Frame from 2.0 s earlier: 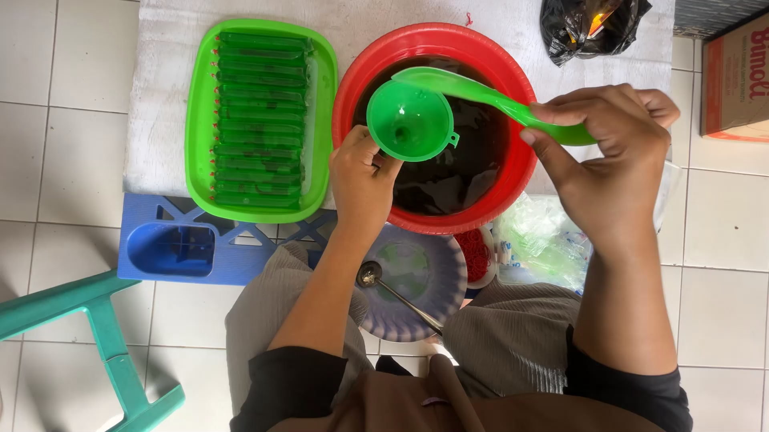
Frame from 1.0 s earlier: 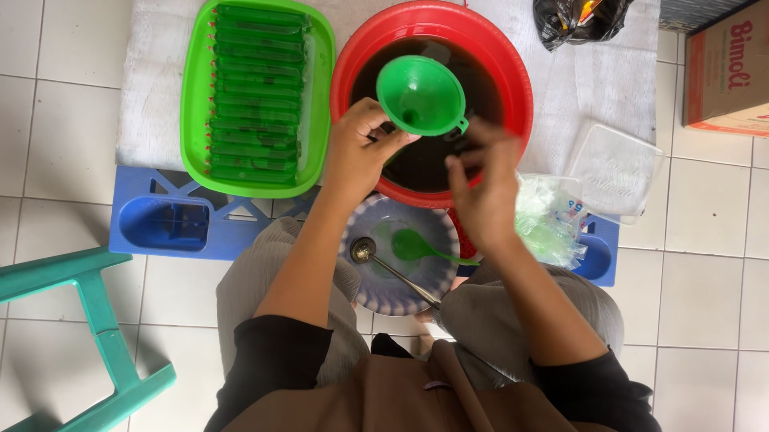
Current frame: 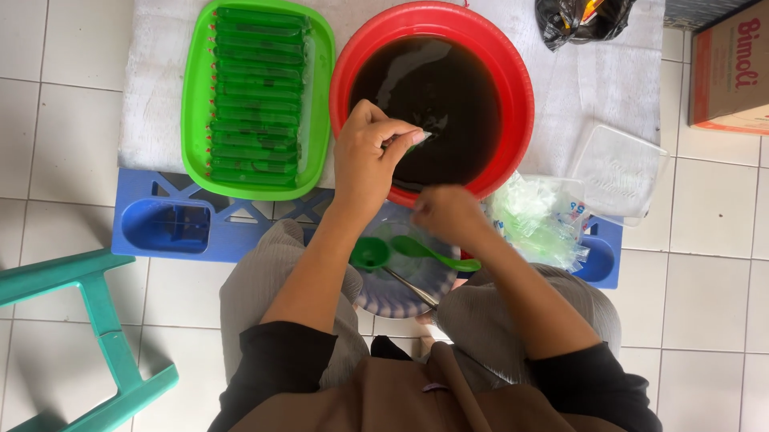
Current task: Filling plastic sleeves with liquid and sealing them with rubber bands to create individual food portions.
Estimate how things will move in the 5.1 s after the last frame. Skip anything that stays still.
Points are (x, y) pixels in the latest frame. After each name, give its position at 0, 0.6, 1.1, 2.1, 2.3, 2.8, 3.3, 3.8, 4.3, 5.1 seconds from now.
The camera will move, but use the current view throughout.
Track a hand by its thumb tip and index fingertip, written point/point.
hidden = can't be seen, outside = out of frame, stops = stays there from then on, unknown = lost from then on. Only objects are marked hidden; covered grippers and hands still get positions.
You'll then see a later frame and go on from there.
plastic sleeve of green liquid: (416, 140) (432, 165) (445, 153) (422, 195) (419, 193) (412, 186) (420, 219) (421, 225) (407, 180) (399, 178)
left hand: (418, 129)/(419, 131) (446, 139)/(447, 131) (455, 150)/(463, 140) (421, 114)/(429, 125) (420, 109)/(427, 120) (405, 107)/(413, 119) (443, 139)/(449, 155) (459, 153)/(461, 161) (387, 110)/(402, 120) (399, 107)/(408, 130)
right hand: (416, 219)/(419, 210) (436, 153)/(444, 133) (451, 144)/(459, 137) (435, 176)/(407, 181) (428, 177)/(407, 180) (405, 195)/(417, 179) (453, 148)/(434, 146) (448, 143)/(449, 144) (397, 199)/(417, 180) (473, 219)/(475, 222)

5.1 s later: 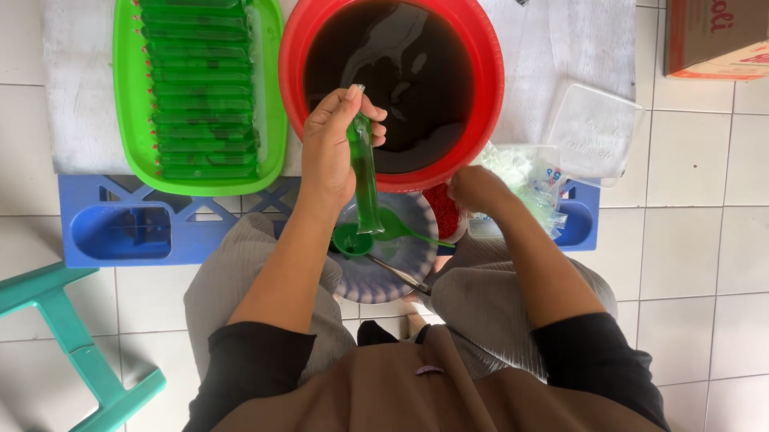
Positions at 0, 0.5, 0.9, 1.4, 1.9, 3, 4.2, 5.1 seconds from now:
plastic sleeve of green liquid: (364, 168) (365, 166) (369, 167) (369, 167) (370, 166) (388, 203) (376, 184) (416, 48)
red rubber band: hidden hidden hidden hidden hidden (442, 142) (397, 132) hidden
left hand: (355, 88)/(369, 113) (360, 86)/(376, 110) (366, 89)/(382, 112) (368, 89)/(382, 112) (369, 89)/(385, 112) (427, 135)/(433, 152) (381, 125)/(388, 143) (428, 90)/(443, 106)
right hand: (451, 196)/(454, 199) (453, 211)/(454, 214) (452, 216)/(455, 220) (455, 211)/(453, 211) (457, 208)/(463, 207) (458, 156)/(457, 152) (410, 131)/(405, 129) (385, 154)/(381, 181)

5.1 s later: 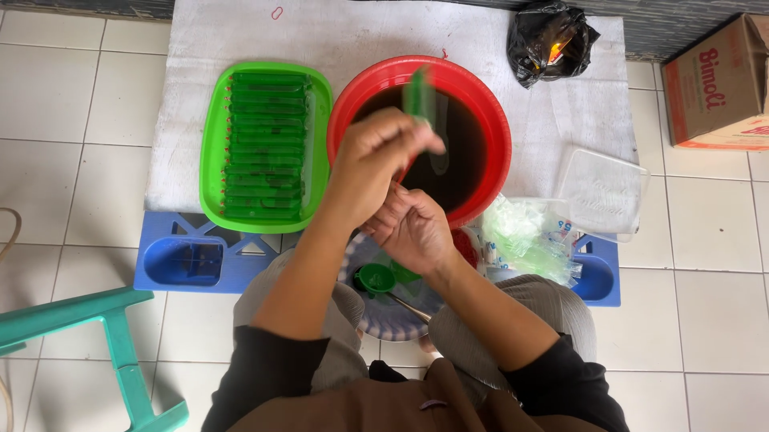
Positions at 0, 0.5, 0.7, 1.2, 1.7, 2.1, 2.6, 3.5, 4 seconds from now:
plastic sleeve of green liquid: (419, 106) (505, 127) (511, 130) (527, 135) (408, 184) (367, 123) (571, 131) (408, 195) (393, 218)
red rubber band: hidden hidden (425, 154) (440, 150) (454, 146) (449, 150) hidden hidden (393, 216)
left hand: (427, 131)/(439, 144) (434, 167)/(432, 185) (409, 136)/(404, 163) (441, 160)/(437, 183) (432, 142)/(432, 169) (428, 143)/(428, 168) (455, 148)/(457, 176) (399, 168)/(409, 174) (391, 181)/(395, 190)
right hand: (401, 186)/(397, 207) (399, 198)/(397, 222) (445, 171)/(451, 180) (415, 174)/(407, 212) (492, 135)/(483, 149) (484, 144)/(478, 163) (440, 183)/(433, 204) (406, 197)/(405, 179) (398, 199)/(402, 204)

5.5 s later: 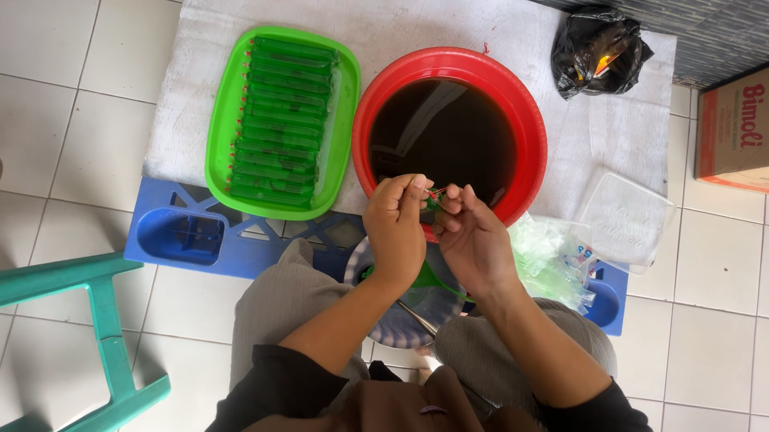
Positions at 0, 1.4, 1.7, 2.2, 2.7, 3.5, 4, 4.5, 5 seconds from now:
plastic sleeve of green liquid: (433, 203) (450, 190) (447, 191) (437, 217) (438, 210) (447, 205) (444, 206) (441, 206) (440, 200)
red rubber band: (435, 193) hidden hidden hidden hidden hidden hidden hidden (428, 157)
left hand: (417, 175)/(429, 182) (449, 186)/(444, 197) (446, 189)/(443, 195) (449, 191)/(445, 197) (455, 200)/(447, 200) (462, 213)/(468, 176) (458, 203)/(462, 185) (463, 200)/(462, 181) (443, 172)/(429, 150)
right hand: (466, 189)/(450, 196) (460, 195)/(455, 197) (453, 193)/(454, 195) (449, 199)/(459, 201) (456, 198)/(469, 207) (463, 199)/(470, 197) (460, 197)/(469, 197) (455, 194)/(467, 193) (464, 196)/(469, 164)

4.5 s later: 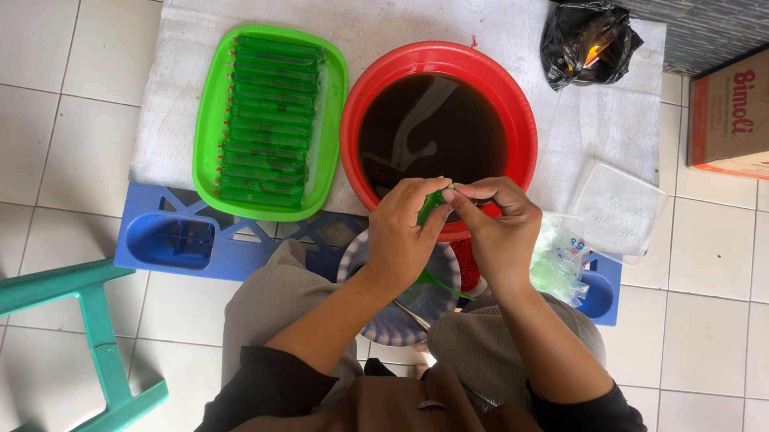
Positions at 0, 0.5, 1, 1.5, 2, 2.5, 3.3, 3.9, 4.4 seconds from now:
plastic sleeve of green liquid: (430, 205) (429, 199) (412, 190) (397, 159) (370, 157) (310, 122) (275, 109) hidden hidden
red rubber band: hidden (415, 155) (380, 134) (360, 115) (321, 120) (274, 114) hidden hidden hidden
left hand: (452, 198)/(450, 179) (431, 170)/(416, 148) (392, 137)/(382, 137) (406, 155)/(405, 167) (385, 150)/(376, 153) (350, 134)/(320, 126) (333, 126)/(314, 119) (398, 171)/(389, 160) (428, 192)/(423, 184)
right hand: (444, 193)/(455, 191) (453, 194)/(458, 161) (415, 226)/(420, 193) (412, 198)/(424, 169) (391, 191)/(399, 166) (329, 133)/(336, 124) (300, 116)/(294, 111) (428, 184)/(426, 173) (569, 240)/(556, 229)

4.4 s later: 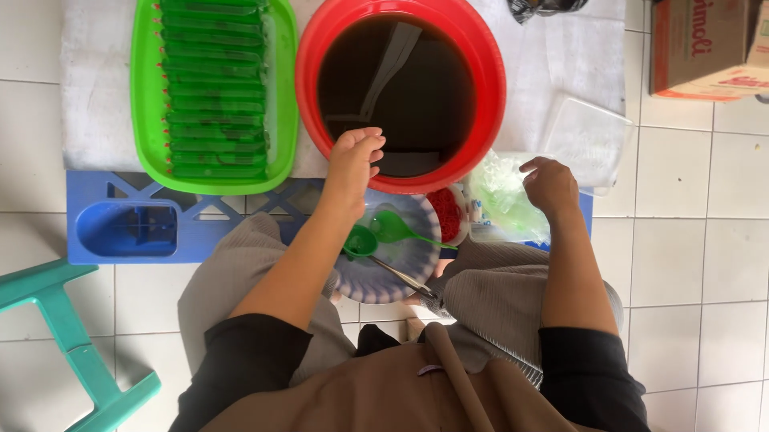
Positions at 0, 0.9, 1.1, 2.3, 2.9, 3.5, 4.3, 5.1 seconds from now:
green plastic funnel: (359, 241) (359, 241) (359, 241) (356, 246) (414, 105) (401, 104) (411, 107) (356, 44)
empty clear plastic sleeve: hidden hidden hidden (335, 114) (367, 130) (372, 143) (385, 139) (361, 121)
left hand: (384, 140)/(379, 134) (382, 142)/(380, 135) (389, 138)/(384, 127) (348, 118)/(335, 113) (376, 136)/(366, 132) (384, 150)/(378, 146) (412, 142)/(399, 124) (372, 88)/(364, 73)
right hand: (535, 180)/(523, 171) (517, 199)/(525, 184) (533, 171)/(542, 160) (372, 246)/(373, 240) (445, 138)/(451, 133) (430, 139)/(435, 141) (422, 141)/(424, 144) (433, 241)/(433, 241)

